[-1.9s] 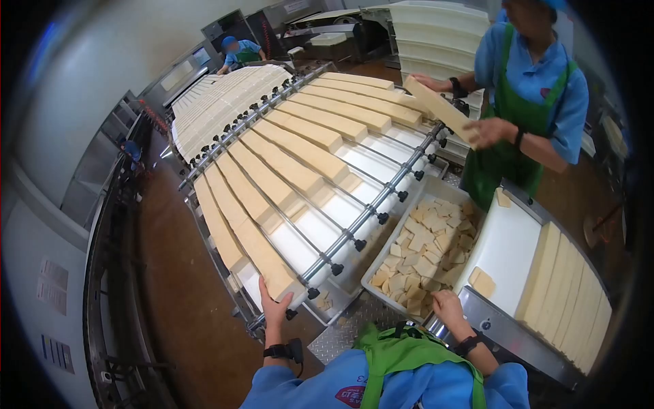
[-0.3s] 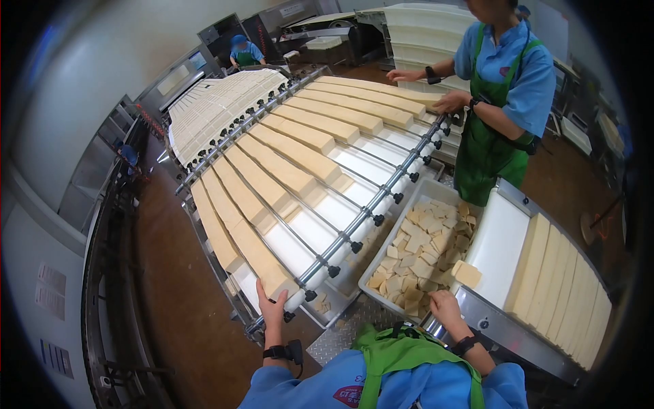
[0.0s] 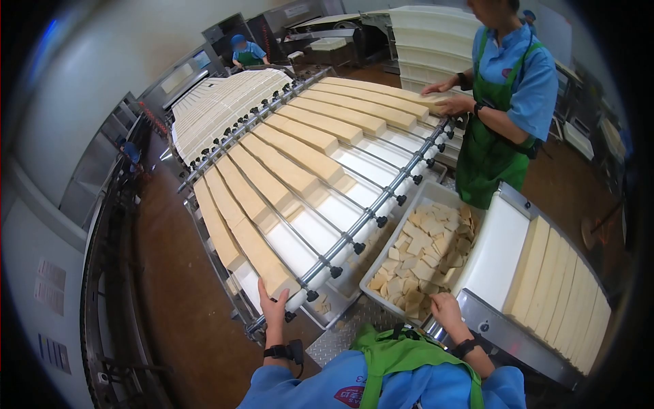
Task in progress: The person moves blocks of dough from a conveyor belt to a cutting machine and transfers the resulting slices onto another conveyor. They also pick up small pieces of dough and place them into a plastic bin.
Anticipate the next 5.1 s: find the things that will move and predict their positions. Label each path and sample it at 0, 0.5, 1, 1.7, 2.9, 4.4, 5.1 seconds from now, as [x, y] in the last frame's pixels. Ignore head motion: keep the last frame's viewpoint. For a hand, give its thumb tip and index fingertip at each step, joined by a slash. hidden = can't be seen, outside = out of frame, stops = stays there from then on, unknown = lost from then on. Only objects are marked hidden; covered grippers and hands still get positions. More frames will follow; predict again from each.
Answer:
long pale dough block: [266, 262] [263, 263] [263, 252] [274, 251] [264, 244] [266, 254] [266, 254]
long pale dough block: [544, 280] [544, 280] [544, 280] [544, 280] [544, 280] [507, 255] [307, 255]
left hand: [287, 291]/[262, 279] [287, 289]/[261, 277] [293, 289]/[297, 278] [294, 282]/[281, 264] [295, 274]/[281, 254] [485, 225]/[482, 213] [267, 212]/[271, 212]
right hand: [433, 303]/[432, 298] [433, 302]/[432, 297] [434, 303]/[432, 297] [432, 304]/[435, 302] [470, 311]/[473, 302] [507, 301]/[530, 284] [345, 278]/[348, 264]

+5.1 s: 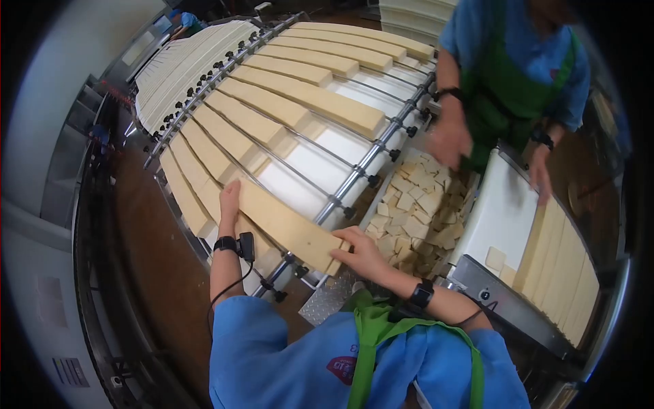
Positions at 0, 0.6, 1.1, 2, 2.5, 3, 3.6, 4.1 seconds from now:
long pale dough block: [288, 225] [264, 213] [253, 199] stops
long pale dough block: [554, 268] [554, 268] [554, 268] [548, 248] [519, 231] [374, 193] [281, 185] [281, 177]
small square dough offcut: hidden hidden hidden hidden hidden [456, 214] [344, 204] [386, 196]
left hand: [238, 178]/[243, 177] [245, 191]/[238, 181] [346, 232]/[354, 212] [548, 212]/[551, 202] [501, 198]/[496, 181] [303, 144]/[306, 145] [251, 154]/[244, 154] [313, 213]/[319, 189]
right hand: [335, 253]/[337, 235] [303, 242]/[299, 217] [469, 251]/[479, 239] [524, 283]/[536, 288] [515, 275]/[534, 262] [423, 230]/[444, 198] [324, 211]/[328, 184] [394, 199]/[406, 174]

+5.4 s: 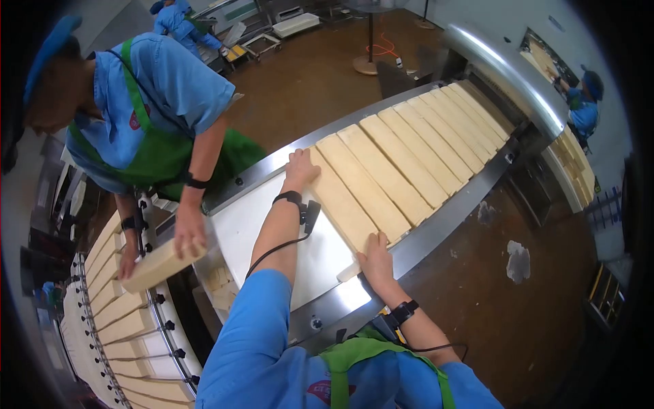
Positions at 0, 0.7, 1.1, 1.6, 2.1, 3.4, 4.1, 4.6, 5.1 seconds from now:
long pale dough block: [340, 202] [231, 293] [169, 369] [156, 373] [165, 369] [151, 369] stops
long pale dough block: [386, 176] [386, 176] [386, 176] [386, 176] [386, 176] [386, 176] [342, 192] [339, 203] [339, 201]
left hand: [314, 168]/[306, 153] [200, 299]/[190, 301] [144, 362]/[149, 362] [139, 365]/[137, 368] [149, 360]/[151, 362] [186, 359]/[181, 352] [323, 296]/[324, 279] [327, 167]/[321, 158] [314, 162]/[309, 154]
right hand: [360, 254]/[371, 240] [277, 290]/[262, 259] [183, 368]/[164, 350] [169, 374]/[152, 364] [171, 376]/[157, 364] [263, 323]/[265, 308] [365, 244]/[376, 234] [361, 249]/[373, 240] [361, 250]/[372, 239]

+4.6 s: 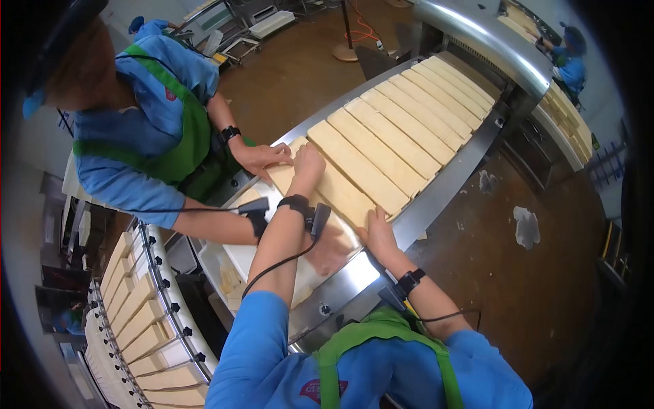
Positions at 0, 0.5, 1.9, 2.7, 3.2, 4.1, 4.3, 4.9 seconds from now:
long pale dough block: [335, 188] [335, 185] [178, 348] [168, 360] stops
long pale dough block: [358, 170] [358, 170] [358, 170] [358, 170] [323, 192] [247, 283] [198, 364] outside
left hand: [317, 155]/[310, 147] [304, 152]/[298, 145] [158, 354]/[159, 356] [195, 315]/[188, 306] [296, 173]/[289, 160] [227, 287]/[216, 288] [183, 361]/[179, 365] outside
right hand: [360, 229]/[371, 218] [360, 230]/[370, 217] [176, 348]/[162, 337] [281, 287]/[287, 267] [351, 237]/[368, 221] [307, 269]/[292, 237] [251, 340]/[230, 318] outside

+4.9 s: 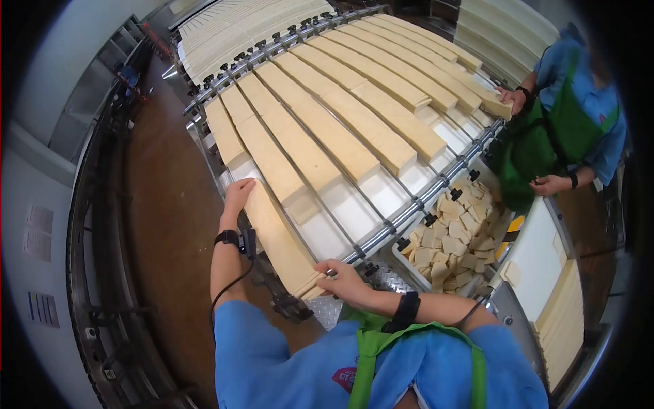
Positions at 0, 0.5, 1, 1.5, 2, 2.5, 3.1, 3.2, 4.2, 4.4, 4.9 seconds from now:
long pale dough block: [280, 235] [265, 205] [271, 197] stops
long pale dough block: [557, 307] [557, 307] [557, 307] [556, 288] [552, 286] [528, 261] [376, 251] [347, 264] [320, 234] [321, 234] [339, 234]
small bunch of dough offcuts: hidden hidden hidden hidden hidden hidden [414, 299] [381, 311] [358, 287] [364, 288] hidden
left hand: [251, 181]/[250, 179] [269, 196]/[254, 180] [387, 183]/[390, 163] [556, 265]/[562, 255] [564, 261]/[567, 252] [523, 236]/[518, 221] [311, 182]/[313, 184] [307, 199]/[302, 201] [338, 289]/[318, 266] [348, 284]/[312, 257] [345, 281]/[311, 243]
right hand: [317, 281]/[314, 269] [309, 252]/[302, 226] [506, 261]/[514, 251] [538, 315]/[542, 319] [539, 314]/[548, 316] [531, 299]/[548, 285] [422, 290]/[418, 271] [396, 300]/[390, 285] [364, 282]/[359, 257] [368, 281]/[358, 254] [473, 259]/[479, 239]

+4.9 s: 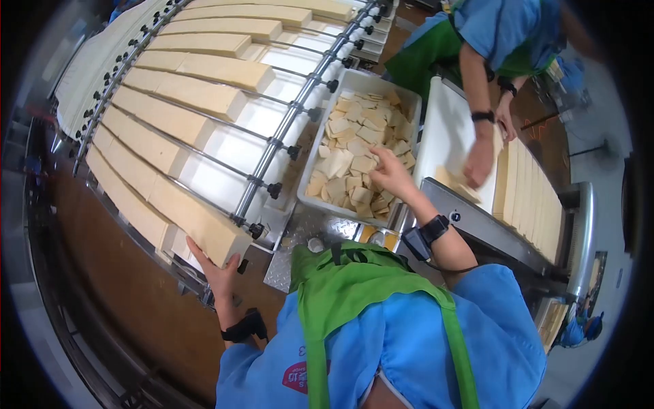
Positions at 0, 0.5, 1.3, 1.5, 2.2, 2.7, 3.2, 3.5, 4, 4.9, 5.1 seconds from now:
right hand: [372, 173]/[369, 150] [410, 193]/[405, 186] stops

